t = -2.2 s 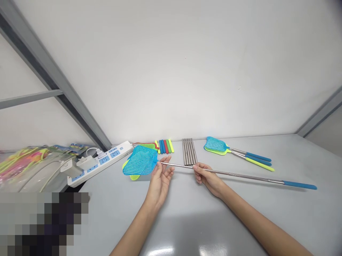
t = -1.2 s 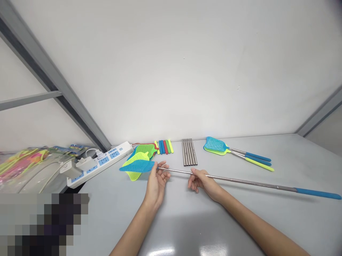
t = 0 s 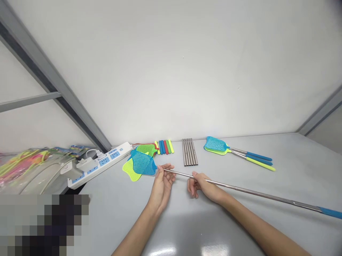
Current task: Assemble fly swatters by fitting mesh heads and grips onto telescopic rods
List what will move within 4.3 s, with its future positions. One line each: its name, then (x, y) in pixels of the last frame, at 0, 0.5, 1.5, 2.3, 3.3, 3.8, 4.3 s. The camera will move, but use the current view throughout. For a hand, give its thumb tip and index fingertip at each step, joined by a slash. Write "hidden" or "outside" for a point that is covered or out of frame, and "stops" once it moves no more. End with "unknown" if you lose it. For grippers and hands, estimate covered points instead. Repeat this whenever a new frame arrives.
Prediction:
blue telescopic fly swatter: (230, 186) (231, 182) (226, 179) (220, 173) (221, 174) stops
left hand: (162, 166)/(168, 165) (169, 171)/(175, 172) (175, 173)/(182, 172) (168, 170)/(182, 169) stops
right hand: (194, 171)/(194, 195) (195, 170)/(198, 193) (194, 169)/(192, 193) (194, 167)/(192, 183) stops

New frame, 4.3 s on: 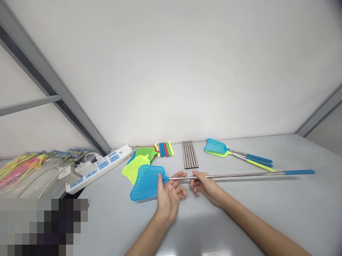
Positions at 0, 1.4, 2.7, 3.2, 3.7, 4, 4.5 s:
blue telescopic fly swatter: (224, 176) (233, 167) (217, 169) (218, 171) (216, 171) (216, 173) (216, 177)
left hand: (166, 174)/(182, 172) (156, 172)/(167, 164) unknown
right hand: (195, 171)/(192, 185) (207, 162)/(213, 176) (203, 168)/(212, 181) (201, 170)/(210, 186) (201, 170)/(212, 184) (200, 172)/(211, 186) (198, 175)/(207, 192)

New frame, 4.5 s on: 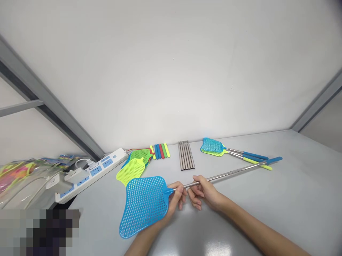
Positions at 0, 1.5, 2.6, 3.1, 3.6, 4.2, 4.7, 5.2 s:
blue telescopic fly swatter: (212, 178) (218, 184) (211, 178) (211, 178) (211, 181) (217, 188) (210, 186) (208, 187)
left hand: (184, 186)/(187, 197) (182, 186)/(189, 204) (159, 179)/(170, 169) (160, 180)/(175, 173) (154, 180)/(172, 174) (147, 183)/(159, 177) (148, 187)/(161, 177) (150, 189)/(165, 179)
right hand: (194, 177)/(203, 194) (188, 182)/(194, 204) (194, 175)/(197, 198) (194, 175)/(196, 198) (193, 176)/(193, 199) (189, 183)/(189, 211) (192, 178)/(190, 212) (191, 179)/(190, 211)

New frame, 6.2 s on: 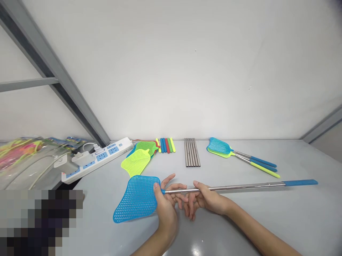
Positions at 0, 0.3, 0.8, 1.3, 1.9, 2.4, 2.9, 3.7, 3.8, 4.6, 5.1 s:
blue telescopic fly swatter: (218, 188) (217, 188) (219, 190) (220, 188) (219, 188) (222, 191) (224, 190) (210, 174) (211, 174) (210, 172) (208, 172)
left hand: (160, 183)/(174, 177) (160, 185)/(174, 179) (163, 184)/(177, 180) (164, 182)/(177, 179) (166, 180)/(180, 177) (172, 181)/(184, 177) (171, 178)/(186, 182) (164, 173)/(173, 179) (166, 172)/(173, 180) (165, 174)/(168, 179) (167, 176)/(172, 181)
right hand: (196, 177)/(192, 213) (194, 180)/(190, 213) (192, 180)/(188, 215) (192, 181)/(187, 214) (193, 180)/(188, 213) (189, 185)/(186, 218) (190, 181)/(185, 206) (204, 168)/(209, 182) (207, 166)/(210, 179) (210, 165)/(212, 178) (211, 164)/(211, 173)

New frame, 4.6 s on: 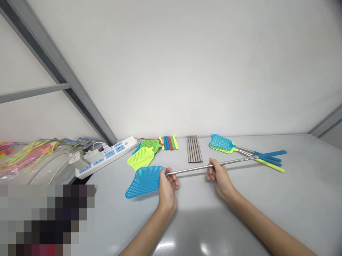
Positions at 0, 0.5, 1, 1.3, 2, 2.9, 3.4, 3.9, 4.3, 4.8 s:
blue telescopic fly swatter: (211, 166) (209, 166) (208, 166) (206, 166) (201, 171) (197, 180) stops
left hand: (168, 168)/(171, 173) (170, 170)/(174, 174) (170, 169)/(174, 174) (170, 169)/(173, 174) (166, 168)/(170, 171) (165, 179)/(166, 183) (166, 181)/(168, 184) (167, 183)/(167, 185) (167, 183)/(168, 185) (169, 178)/(171, 180)
right hand: (211, 159)/(213, 172) (211, 158)/(212, 167) (212, 159)/(211, 167) (211, 160)/(211, 167) (222, 160)/(229, 166) (219, 165)/(225, 176) stops

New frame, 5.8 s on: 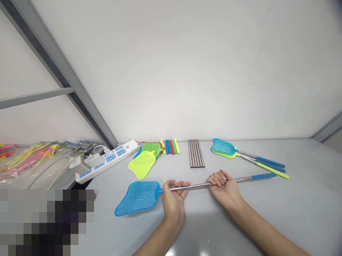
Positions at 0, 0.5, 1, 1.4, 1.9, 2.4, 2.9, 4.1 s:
left hand: (173, 182)/(174, 186) (174, 182)/(175, 185) (174, 182)/(176, 186) (174, 182)/(177, 187) (174, 179)/(176, 184) (158, 173)/(158, 181) (162, 176)/(160, 184) (162, 175)/(160, 183)

